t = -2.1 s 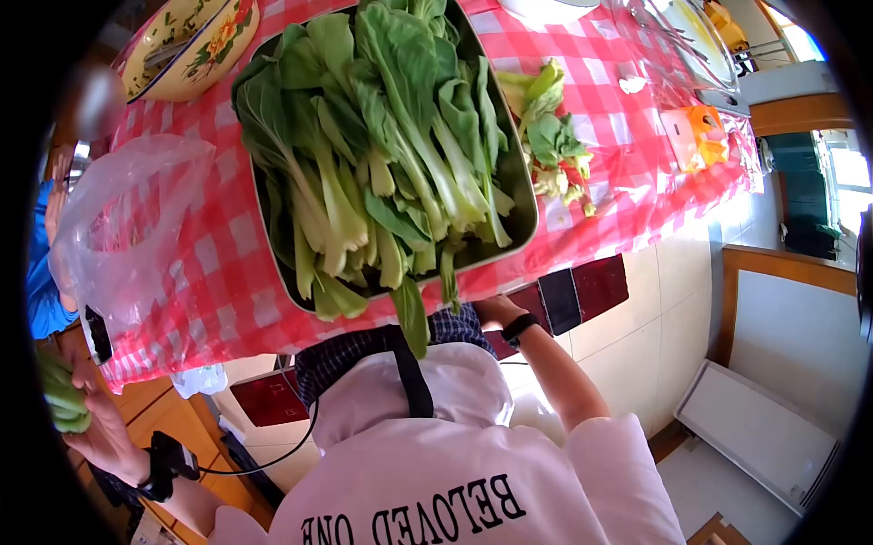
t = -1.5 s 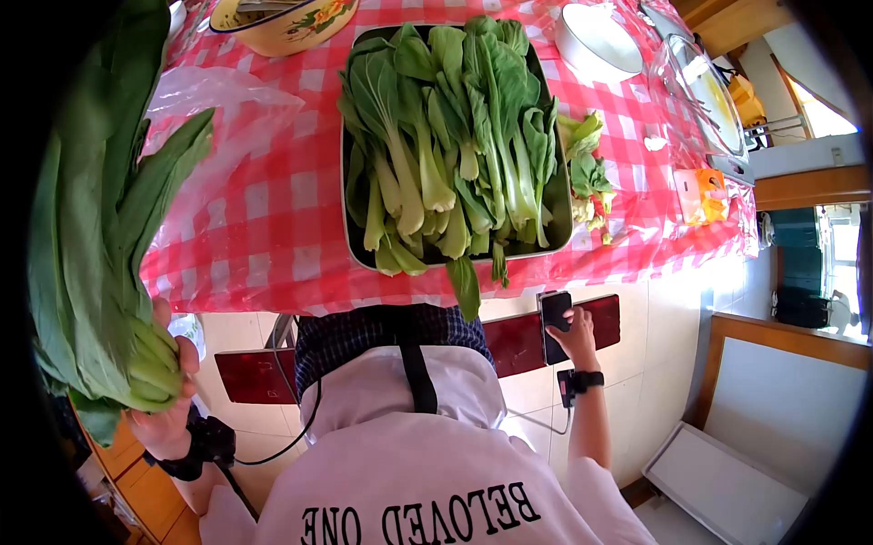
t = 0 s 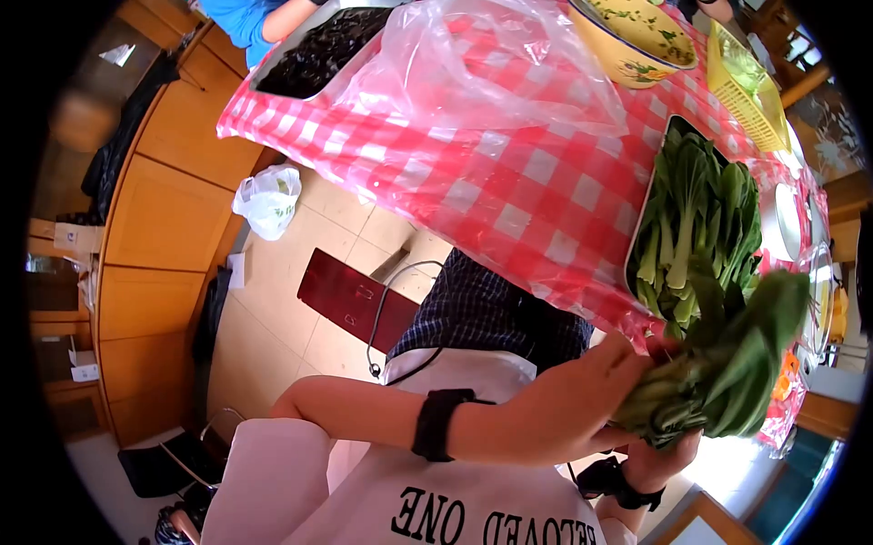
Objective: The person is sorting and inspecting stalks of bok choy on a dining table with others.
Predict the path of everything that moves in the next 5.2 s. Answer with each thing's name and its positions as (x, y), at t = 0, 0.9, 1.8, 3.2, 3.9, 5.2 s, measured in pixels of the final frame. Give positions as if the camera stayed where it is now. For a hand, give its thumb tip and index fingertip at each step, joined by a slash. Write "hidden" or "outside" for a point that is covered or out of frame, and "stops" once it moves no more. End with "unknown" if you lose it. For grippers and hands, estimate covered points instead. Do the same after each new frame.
head of bok choy: (716, 368) (824, 361) (848, 257) (783, 223) (779, 232) (839, 291)
left hand: (628, 430)/(654, 348) (264, 288)/(266, 281) (413, 289)/(418, 276) (738, 268)/(732, 243) (728, 271)/(734, 242) (778, 216)/(769, 185)
right hand: (678, 422)/(685, 361) (812, 390)/(806, 343) (862, 282)/(835, 256) (778, 274)/(763, 235) (753, 262)/(760, 238) (825, 314)/(817, 285)

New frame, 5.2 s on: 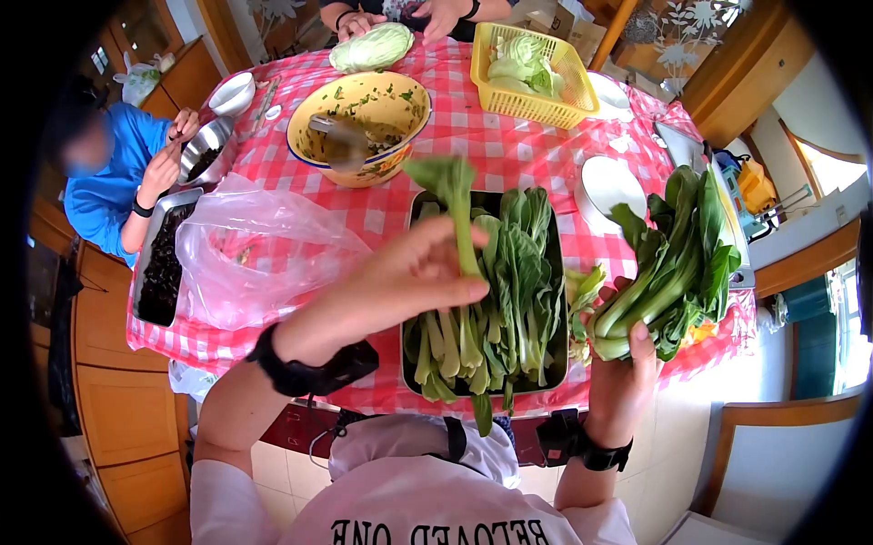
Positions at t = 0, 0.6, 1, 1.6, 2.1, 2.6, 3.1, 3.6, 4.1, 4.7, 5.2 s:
head of bok choy: (671, 270) (564, 267) (571, 259) (505, 266) (468, 254) (506, 255) (664, 273) (676, 268) (676, 256) (671, 253) (658, 254)
bok choy leaf: (453, 204) (452, 230) (444, 234) hidden hidden hidden hidden hidden hidden hidden hidden
bok choy leaf: hidden hidden hidden hidden (394, 262) (369, 342) (442, 262) (553, 249) (569, 291) (559, 264) (558, 263)
left hand: (481, 293)/(485, 246) (450, 278)/(473, 260) (443, 289)/(463, 278) (424, 318)/(434, 296) (423, 330)/(421, 302) (440, 378)/(433, 353) (491, 339)/(500, 326) (565, 275)/(552, 275) (553, 291)/(561, 277) (541, 315)/(543, 311) (531, 323)/(532, 318)
right hand: (644, 323)/(636, 277) (573, 332)/(529, 282) (584, 317)/(537, 271) (526, 334)/(471, 289) (445, 341)/(451, 287) (486, 312)/(468, 292) (629, 321)/(633, 291) (646, 316)/(644, 289) (645, 302)/(638, 278) (643, 305)/(637, 278) (636, 307)/(624, 280)

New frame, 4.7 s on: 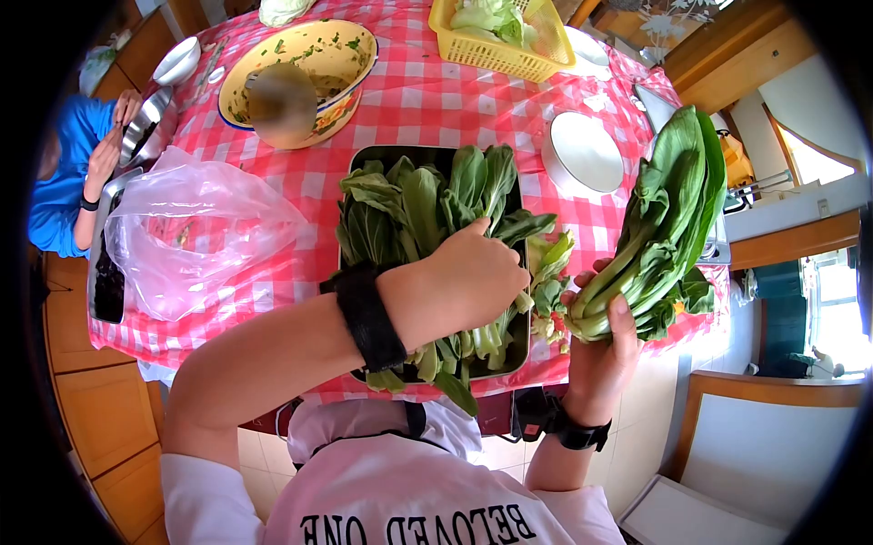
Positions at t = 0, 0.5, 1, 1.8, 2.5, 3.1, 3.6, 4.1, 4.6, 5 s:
head of bok choy: (657, 234) (642, 233) (559, 208) (503, 210) (511, 253) (518, 246) (546, 247) (624, 267) (282, 242) (275, 252)
long bok choy leaf: hidden hidden hidden (461, 186) (457, 207) (379, 179) (395, 150) (247, 166) (157, 242) (202, 248)
left hand: (499, 293)/(501, 288) (486, 303)/(488, 297) (484, 344)/(486, 262) (397, 318)/(390, 249) (383, 294)/(383, 228) (375, 329)/(375, 261) (395, 321)/(394, 256) (239, 310)/(236, 223) (163, 338)/(155, 270) (201, 346)/(197, 281)
right hand: (621, 295)/(614, 258) (612, 294)/(597, 258) (539, 311)/(495, 243) (456, 272)/(430, 237) (434, 291)/(458, 231) (475, 276)/(470, 224) (499, 274)/(518, 226) (557, 338)/(587, 256) (238, 321)/(260, 260) (269, 320)/(286, 247)

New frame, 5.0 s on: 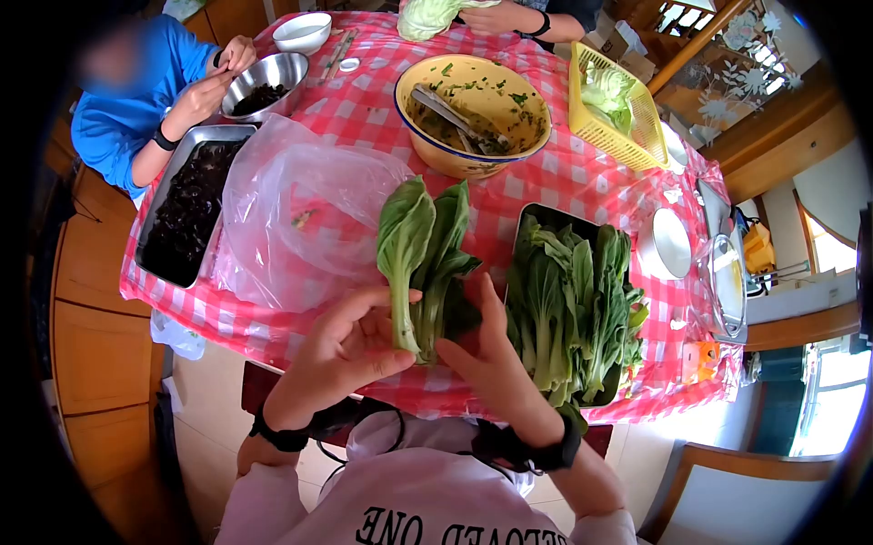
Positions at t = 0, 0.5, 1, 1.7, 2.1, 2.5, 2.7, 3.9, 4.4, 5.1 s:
head of bok choy: (443, 272) (465, 276) (465, 276) (465, 276) (465, 276) (465, 276) (467, 279) (502, 239) (471, 249) (466, 244)
long bok choy leaf: (404, 252) (572, 296) (623, 338) (661, 317) (677, 344) (639, 315) stops
left hand: (407, 356)/(409, 287) (478, 390)/(495, 330) (502, 358)/(536, 361) (597, 392)/(609, 390) (387, 322)/(406, 308) (429, 326)/(417, 300) (437, 324)/(423, 295) (482, 339)/(435, 263) (509, 361)/(503, 320) (493, 339)/(458, 270)
right hand: (442, 337)/(478, 274) (559, 375)/(564, 352) (594, 418)/(613, 397) (633, 398)/(649, 382) (667, 377)/(670, 364) (674, 369)/(673, 356) (660, 369)/(656, 356) (505, 360)/(529, 308) (517, 363)/(532, 324) (493, 382)/(511, 364)

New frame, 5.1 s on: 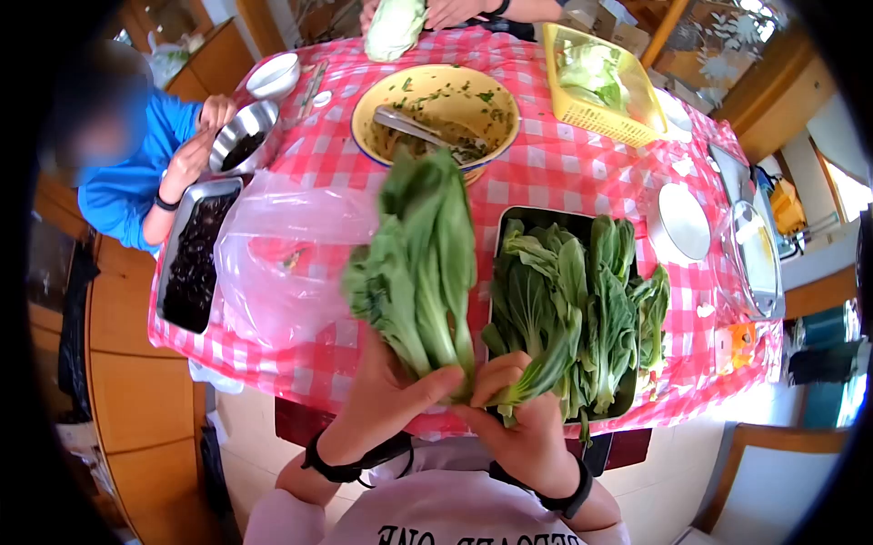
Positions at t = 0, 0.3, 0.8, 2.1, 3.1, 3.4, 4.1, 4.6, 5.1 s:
head of bok choy: (420, 270) (349, 260) (367, 265) (511, 306) (479, 315) (481, 316) (434, 306) (451, 276) (380, 296)
bok choy leaf: (535, 375) (554, 432) (669, 314) hidden hidden hidden hidden hidden hidden
small bok choy leaf: hidden hidden hidden hidden hidden (411, 315) (317, 396) (256, 389) (296, 336)
left hand: (453, 368)/(419, 298) (399, 330)/(363, 275) (395, 355)/(359, 286) (481, 406)/(425, 290) (437, 395)/(430, 357) (417, 383)/(405, 351) (375, 397)/(367, 387) (322, 402)/(305, 388) (319, 400)/(326, 355)
right hand: (459, 411)/(472, 394) (448, 406)/(476, 410) (639, 365)/(660, 319) (484, 369)/(495, 325) (457, 401)/(440, 350) (463, 359)/(457, 330) (446, 320)/(414, 312) (423, 309)/(416, 295) (375, 348)/(397, 302)

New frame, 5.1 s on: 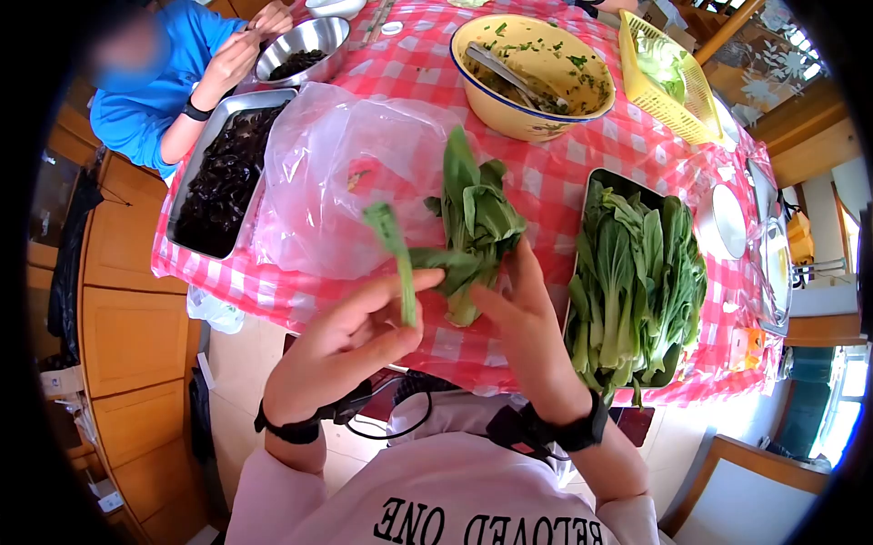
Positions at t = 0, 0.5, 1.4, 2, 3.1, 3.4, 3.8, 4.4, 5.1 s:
head of bok choy: (473, 229) (509, 231) (509, 231) (520, 226) (515, 243) (488, 232) (506, 227) (485, 205) (482, 230)
small bok choy leaf: (397, 256) (576, 335) hidden hidden hidden hidden hidden hidden hidden
bok choy leaf with thin stalk: hidden hidden hidden hidden (593, 320) (587, 325) (607, 360) (679, 365) (686, 292)
left hand: (422, 340)/(430, 285) (548, 382)/(566, 325) (446, 301)/(448, 282) (507, 302)/(477, 236) (560, 321)/(536, 257) (550, 296)/(526, 247) (551, 282)/(529, 252) (533, 293)/(496, 241) (475, 302)/(445, 257)
right hand: (477, 283)/(497, 237) (579, 360)/(586, 345) (674, 355)/(680, 346) (574, 379)/(575, 357) (544, 367)/(555, 314) (533, 365)/(548, 334) (554, 373)/(571, 346) (627, 383)/(645, 366) (726, 341)/(726, 318)

